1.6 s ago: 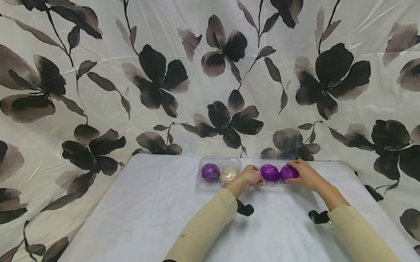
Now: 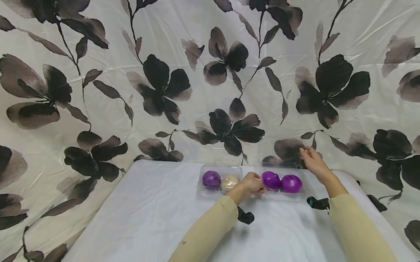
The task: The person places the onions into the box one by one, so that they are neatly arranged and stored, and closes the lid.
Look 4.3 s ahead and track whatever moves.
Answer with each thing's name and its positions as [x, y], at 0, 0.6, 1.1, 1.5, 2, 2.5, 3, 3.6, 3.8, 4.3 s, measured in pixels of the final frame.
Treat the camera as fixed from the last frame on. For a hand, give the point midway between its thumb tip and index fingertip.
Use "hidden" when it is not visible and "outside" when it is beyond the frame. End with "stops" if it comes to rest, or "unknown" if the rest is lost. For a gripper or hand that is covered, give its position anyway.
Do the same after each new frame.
right hand: [296, 147] [301, 153] [301, 162] [301, 169] [302, 179] [301, 184] stops

